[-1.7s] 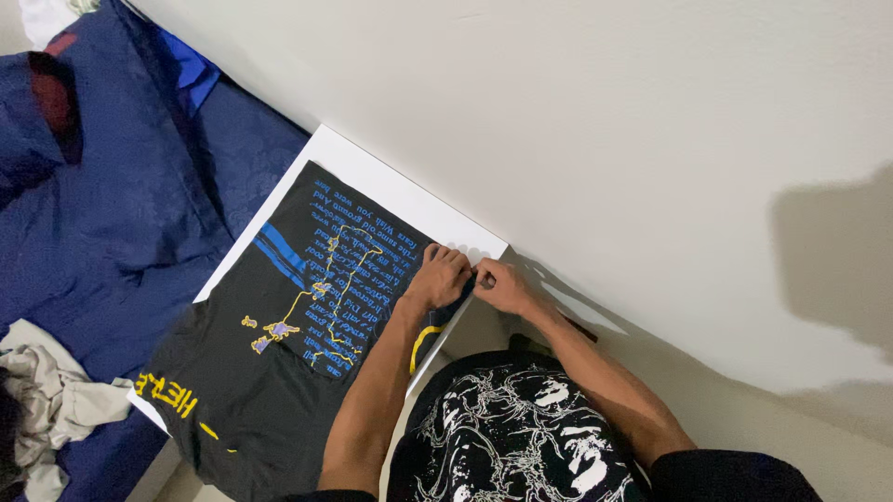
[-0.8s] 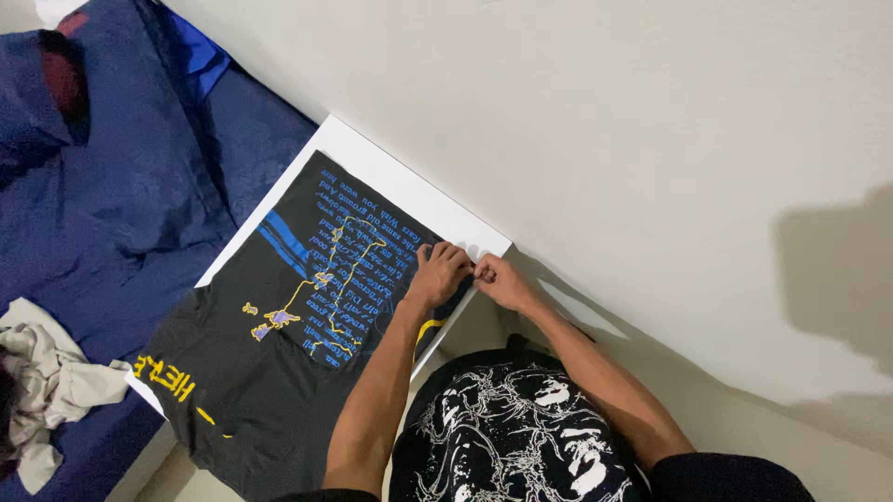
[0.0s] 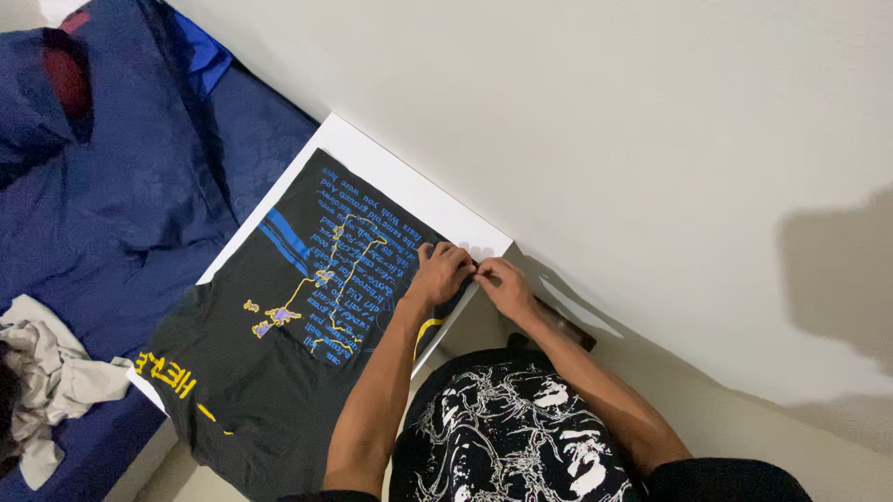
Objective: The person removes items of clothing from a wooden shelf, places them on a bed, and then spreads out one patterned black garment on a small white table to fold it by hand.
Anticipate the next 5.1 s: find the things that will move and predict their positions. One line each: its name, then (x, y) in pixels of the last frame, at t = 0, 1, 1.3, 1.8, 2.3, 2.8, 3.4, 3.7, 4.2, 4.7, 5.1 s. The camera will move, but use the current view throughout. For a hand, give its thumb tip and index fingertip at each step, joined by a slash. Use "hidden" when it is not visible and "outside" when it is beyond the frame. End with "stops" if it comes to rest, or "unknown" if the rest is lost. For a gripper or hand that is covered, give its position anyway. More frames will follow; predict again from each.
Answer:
black T-shirt with blue and yellow print: (301, 315) (302, 317) (302, 315) (305, 324) (306, 325) (319, 314) (321, 320) (320, 316) (313, 327) stops
left hand: (470, 270)/(467, 265) (468, 276)/(463, 265) (435, 268)/(423, 246) (422, 267)/(415, 264) (409, 283)/(396, 269) (356, 343)/(352, 335) (357, 346)/(354, 346) (357, 345)/(333, 333) (375, 334)/(368, 326) (382, 322)/(376, 318) (387, 313)/(381, 307)
right hand: (478, 277)/(481, 268) (477, 280)/(478, 267) (473, 277)/(473, 260) (469, 291)/(471, 268) (451, 286)/(444, 263) (419, 273)/(413, 264) (424, 260)/(425, 254) (422, 266)/(409, 249) (433, 259)/(427, 247) (435, 246)/(438, 242) (441, 245)/(447, 224)

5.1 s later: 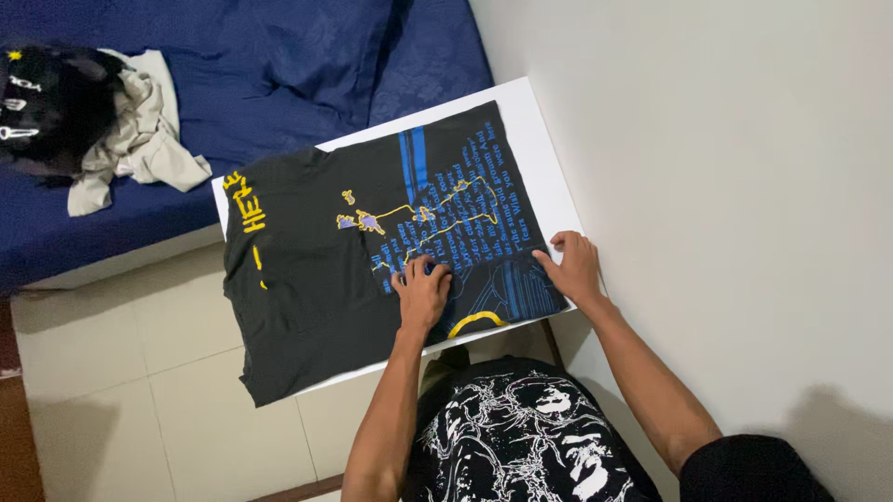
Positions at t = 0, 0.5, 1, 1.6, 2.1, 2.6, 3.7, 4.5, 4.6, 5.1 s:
black T-shirt with blue and yellow print: (386, 248) (392, 244) (387, 241) (378, 242) (374, 246) (361, 252) (365, 232) (352, 253) (349, 253) (357, 251)
left hand: (448, 278)/(446, 270) (465, 270)/(462, 262) (444, 273)/(435, 255) (344, 288)/(331, 270) (299, 304)/(285, 289) (271, 348)/(251, 338) (283, 346)/(265, 331) (428, 312)/(423, 292) (437, 310)/(433, 289) (453, 308)/(444, 287)
right hand: (536, 255)/(553, 241) (540, 245)/(545, 250) (528, 239)/(542, 225) (409, 252)/(406, 231) (359, 273)/(353, 252) (315, 306)/(299, 287) (341, 301)/(334, 279) (516, 292)/(530, 289) (523, 296)/(536, 294) (532, 304)/(537, 302)

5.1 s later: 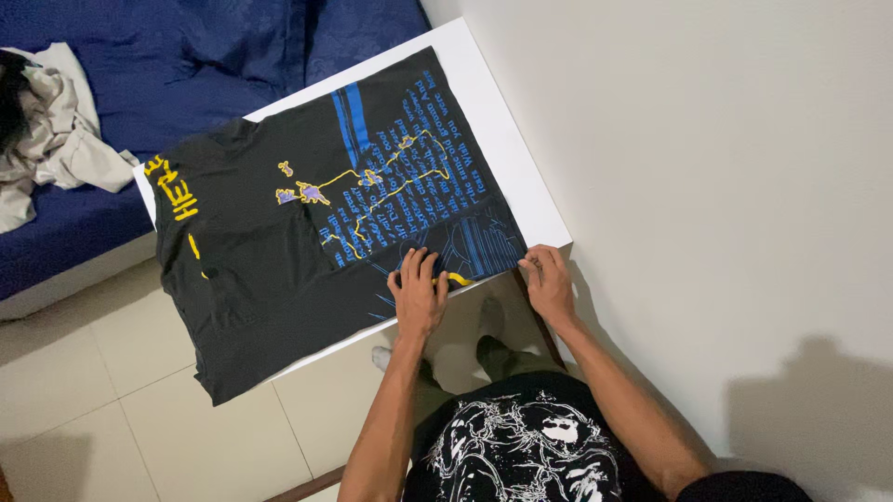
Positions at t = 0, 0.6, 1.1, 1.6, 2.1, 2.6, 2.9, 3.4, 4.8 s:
left hand: (443, 275)/(432, 255) (482, 228)/(478, 203) (485, 198)/(480, 201) (492, 210)/(491, 204) (482, 202)/(489, 195) (486, 205)/(492, 198) (487, 201)/(491, 195) (490, 206)/(494, 200) (505, 264)/(509, 254)
right hand: (524, 259)/(529, 257) (519, 264)/(523, 258) (517, 266)/(519, 260) (514, 269)/(516, 263) (510, 269)/(513, 265) (502, 273)/(504, 268) (501, 276)/(503, 272) (499, 279)/(502, 275) (515, 272)/(519, 264)

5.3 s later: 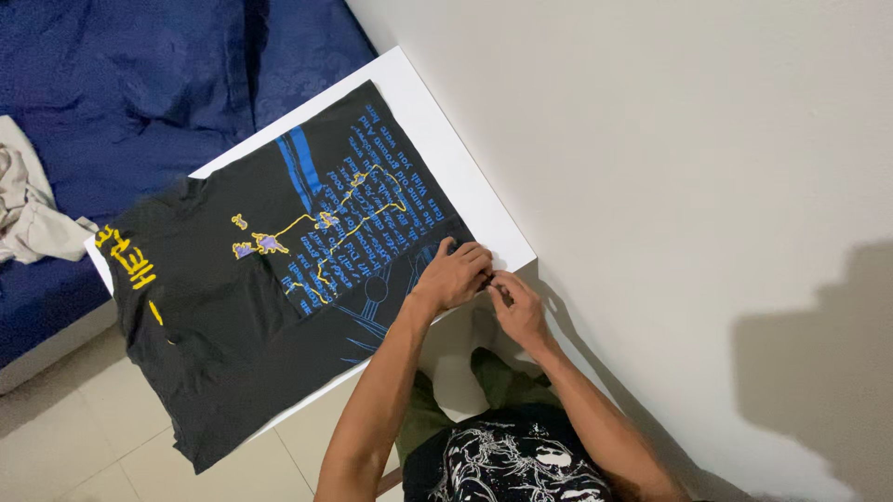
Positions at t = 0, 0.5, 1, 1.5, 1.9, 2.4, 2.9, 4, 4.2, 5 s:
black T-shirt with blue and yellow print: (296, 275) (294, 276) (292, 277) (291, 278) (293, 276) (294, 271) (307, 260) (306, 275) (308, 277) (300, 276)
left hand: (483, 277)/(485, 273) (480, 280)/(483, 271) (487, 288)/(481, 273) (478, 278)/(481, 271) (479, 289)/(484, 282) (477, 275)/(474, 245) (429, 254)/(423, 237) (435, 250)/(434, 247) (431, 242)/(427, 236) (403, 275)/(382, 250)
right hand: (490, 289)/(494, 281) (490, 289)/(494, 284) (489, 289)/(491, 287) (489, 289)/(493, 284) (492, 290)/(495, 283) (490, 286)/(493, 278) (467, 235)/(478, 223) (468, 220)/(471, 222) (466, 221)/(471, 214) (448, 252)/(445, 221)

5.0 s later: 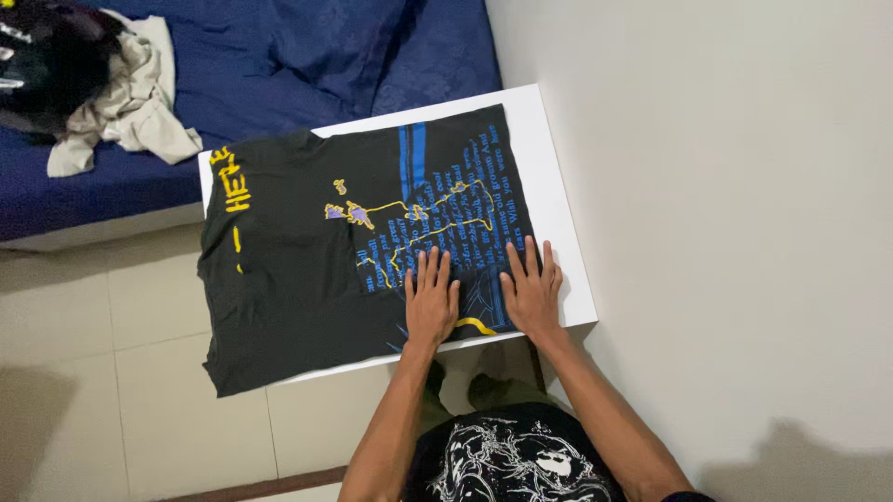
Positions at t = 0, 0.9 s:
left hand: (455, 282)/(445, 253) (281, 272)/(265, 249)
right hand: (506, 276)/(513, 247) (343, 258)/(339, 229)

